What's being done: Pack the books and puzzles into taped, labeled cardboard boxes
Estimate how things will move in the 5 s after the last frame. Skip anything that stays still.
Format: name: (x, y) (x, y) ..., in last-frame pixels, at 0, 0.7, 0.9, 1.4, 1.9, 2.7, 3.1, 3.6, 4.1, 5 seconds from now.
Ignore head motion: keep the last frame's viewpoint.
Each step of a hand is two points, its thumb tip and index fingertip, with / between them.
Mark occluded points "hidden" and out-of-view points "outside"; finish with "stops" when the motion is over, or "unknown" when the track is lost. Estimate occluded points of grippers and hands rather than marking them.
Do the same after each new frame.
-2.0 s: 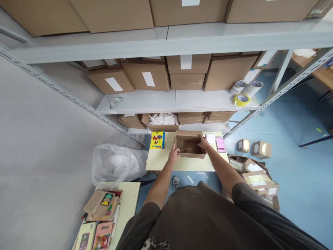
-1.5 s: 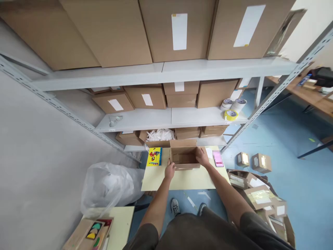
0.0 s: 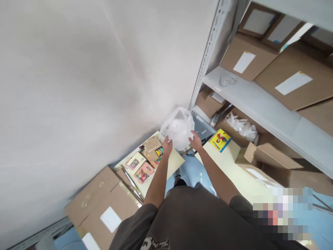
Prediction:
white foam wrapping sheet: hidden hidden (184, 140) (176, 138) (197, 134) (229, 168) (223, 169) (224, 174) (223, 173) (226, 174)
left hand: (172, 139)/(168, 135) (184, 136)/(184, 134) (180, 136)/(181, 133) (176, 137)/(168, 132) (189, 137)/(189, 132) (221, 157)/(218, 155) (220, 158)/(222, 153) (218, 163)/(222, 157) (210, 170)/(219, 159) (209, 143)/(207, 139)
right hand: (189, 138)/(190, 131) (184, 135)/(184, 129) (183, 135)/(184, 130) (174, 132)/(174, 133) (213, 130)/(208, 128) (274, 206)/(271, 204) (255, 194)/(256, 197) (259, 200)/(265, 203) (240, 180)/(242, 179) (226, 150)/(225, 148)

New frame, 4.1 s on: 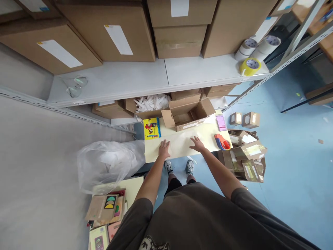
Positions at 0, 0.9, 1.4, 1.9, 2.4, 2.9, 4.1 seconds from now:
yellow picture book: (152, 128) (152, 128) (145, 132) (148, 132) (170, 143) (170, 144) (175, 142)
left hand: (171, 157)/(170, 142) (147, 144)/(145, 141) (139, 136)/(140, 137) (141, 145)/(143, 142) (164, 155)/(163, 153) (167, 151)/(166, 153) (174, 153)/(175, 149)
right hand: (189, 143)/(191, 139) (159, 136)/(161, 134) (146, 143)/(148, 136) (155, 139)/(155, 137) (177, 148)/(179, 146) (177, 153)/(176, 147) (181, 146)/(184, 151)

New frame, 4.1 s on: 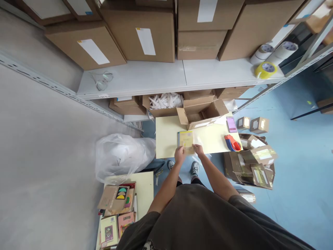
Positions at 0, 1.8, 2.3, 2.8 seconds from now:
yellow picture book: (186, 140) (162, 125) (169, 125) (169, 125)
white foam wrapping sheet: (190, 141) (164, 127) (170, 127) (170, 127)
left hand: (184, 150)/(185, 146) (165, 126)/(165, 124) (197, 127)/(189, 119) (189, 129)/(188, 128)
right hand: (192, 143)/(194, 149) (190, 133)/(189, 127) (222, 121)/(221, 115) (209, 125)/(208, 124)

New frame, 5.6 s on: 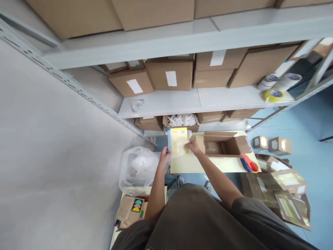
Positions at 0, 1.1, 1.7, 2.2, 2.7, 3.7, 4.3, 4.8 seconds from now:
brown cardboard box: (222, 145) (222, 148) (222, 149) (204, 149) (203, 150) (200, 149) (199, 149) (208, 149)
yellow picture book: (178, 142) (219, 146) (202, 149) (202, 149) (202, 149) hidden hidden hidden
white foam wrapping sheet: (178, 144) (219, 147) (201, 151) (201, 151) (201, 151) hidden hidden hidden
left hand: (173, 152)/(171, 148) (207, 152)/(208, 150) (208, 156)/(205, 156) (191, 158)/(190, 159) (193, 161)/(187, 149) (195, 152)/(190, 137) (192, 153)/(187, 144) (201, 150)/(197, 142)
right hand: (186, 143)/(187, 144) (228, 146)/(224, 141) (230, 153)/(229, 142) (213, 154)/(214, 142) (221, 152)/(224, 143) (211, 150)/(210, 137) (209, 154)/(208, 146) (230, 151)/(232, 144)

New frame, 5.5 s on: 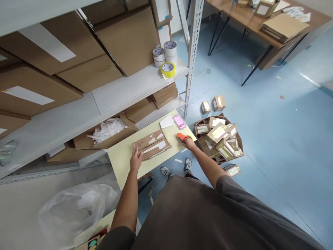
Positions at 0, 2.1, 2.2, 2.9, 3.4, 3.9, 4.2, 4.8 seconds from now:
orange and blue tape dispenser: hidden (151, 147) (150, 146) (157, 140) (156, 142) (155, 142) (156, 142) (184, 130)
left hand: (142, 151)/(137, 146) (139, 149)/(143, 149) (138, 148)/(142, 148) (123, 153)/(128, 154) (130, 155)/(134, 158) (139, 151)/(140, 152) (140, 148)/(143, 148) (140, 147)/(144, 149)

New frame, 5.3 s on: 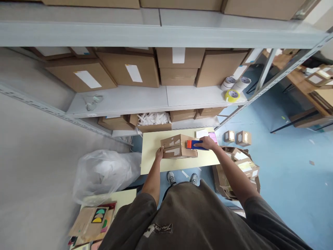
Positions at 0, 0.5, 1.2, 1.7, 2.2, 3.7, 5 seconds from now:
brown cardboard box: (178, 147) (172, 150) (196, 147) (179, 146) (176, 149) (169, 150) (179, 148)
orange and blue tape dispenser: (195, 144) (171, 145) (226, 148) (193, 144) (176, 145) (173, 145) (208, 152)
left hand: (164, 145)/(165, 148) (164, 145)/(164, 145) (188, 143)/(188, 143) (166, 143)/(164, 144) (165, 142)/(165, 141) (162, 142)/(161, 142) (171, 144)/(169, 143)
right hand: (193, 145)/(201, 146) (167, 148)/(176, 143) (223, 147)/(230, 149) (191, 143)/(198, 145) (175, 146)/(182, 145) (170, 146)/(178, 141) (197, 150)/(199, 149)

